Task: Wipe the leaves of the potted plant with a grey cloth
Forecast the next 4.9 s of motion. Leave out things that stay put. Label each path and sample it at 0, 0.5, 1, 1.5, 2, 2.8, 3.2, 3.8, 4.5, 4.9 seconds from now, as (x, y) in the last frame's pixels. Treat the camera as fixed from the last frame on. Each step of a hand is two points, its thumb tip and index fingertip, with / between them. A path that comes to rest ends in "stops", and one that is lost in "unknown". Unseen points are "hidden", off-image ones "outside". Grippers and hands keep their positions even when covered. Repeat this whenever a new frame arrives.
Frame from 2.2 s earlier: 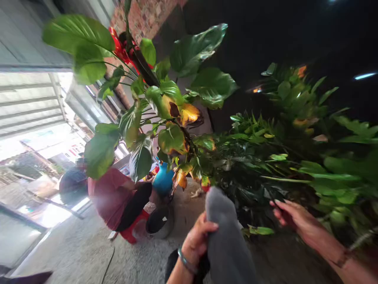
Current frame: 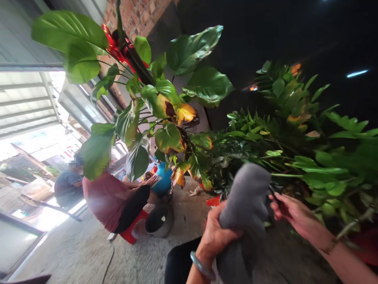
grey cloth: (243, 213) (244, 210) (244, 211) (244, 222) (241, 220) (202, 173) (208, 227) (212, 220) (233, 193) (256, 239)
left hand: (245, 236)/(240, 210) (241, 227)/(242, 207) (240, 224)/(240, 209) (233, 228)/(236, 212) (231, 223)/(234, 208) (204, 179)/(199, 170) (205, 221)/(199, 210) (212, 220)/(201, 206) (238, 212)/(227, 191) (248, 249)/(254, 225)
right hand: (267, 193)/(272, 200) (267, 194)/(271, 200) (268, 194)/(273, 199) (267, 194)/(271, 200) (267, 196)/(270, 200) (264, 197)/(264, 199) (265, 196)/(267, 199) stops

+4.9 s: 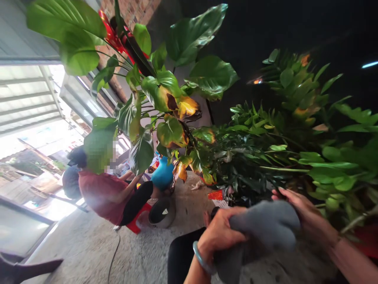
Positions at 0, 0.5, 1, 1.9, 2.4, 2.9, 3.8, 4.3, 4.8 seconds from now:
grey cloth: (258, 230) (243, 248) (241, 244) (254, 180) (246, 184) (237, 178) (259, 224) (249, 238) (228, 209)
left hand: (249, 240)/(255, 217) (237, 251)/(246, 239) (234, 248)/(238, 234) (249, 192)/(252, 176) (249, 188)/(243, 174) (241, 188)/(235, 174) (238, 223)/(249, 212) (227, 236)/(235, 223) unknown

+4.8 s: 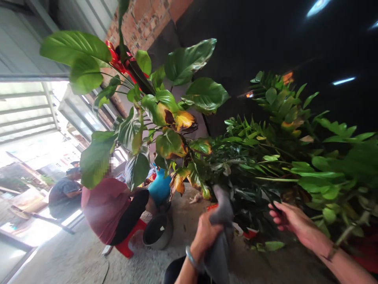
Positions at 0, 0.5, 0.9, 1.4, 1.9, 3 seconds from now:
grey cloth: (228, 224) (212, 202) (203, 209) (220, 237) (247, 224) hidden

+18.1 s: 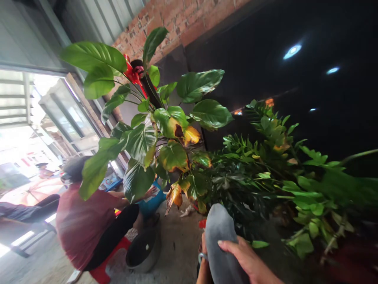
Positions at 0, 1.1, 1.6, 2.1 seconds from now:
grey cloth: (222, 243) (242, 244) (246, 252) (249, 258)
right hand: (221, 235)/(222, 236) (241, 222)/(244, 223) (244, 227)/(243, 233) (246, 233)/(248, 238)

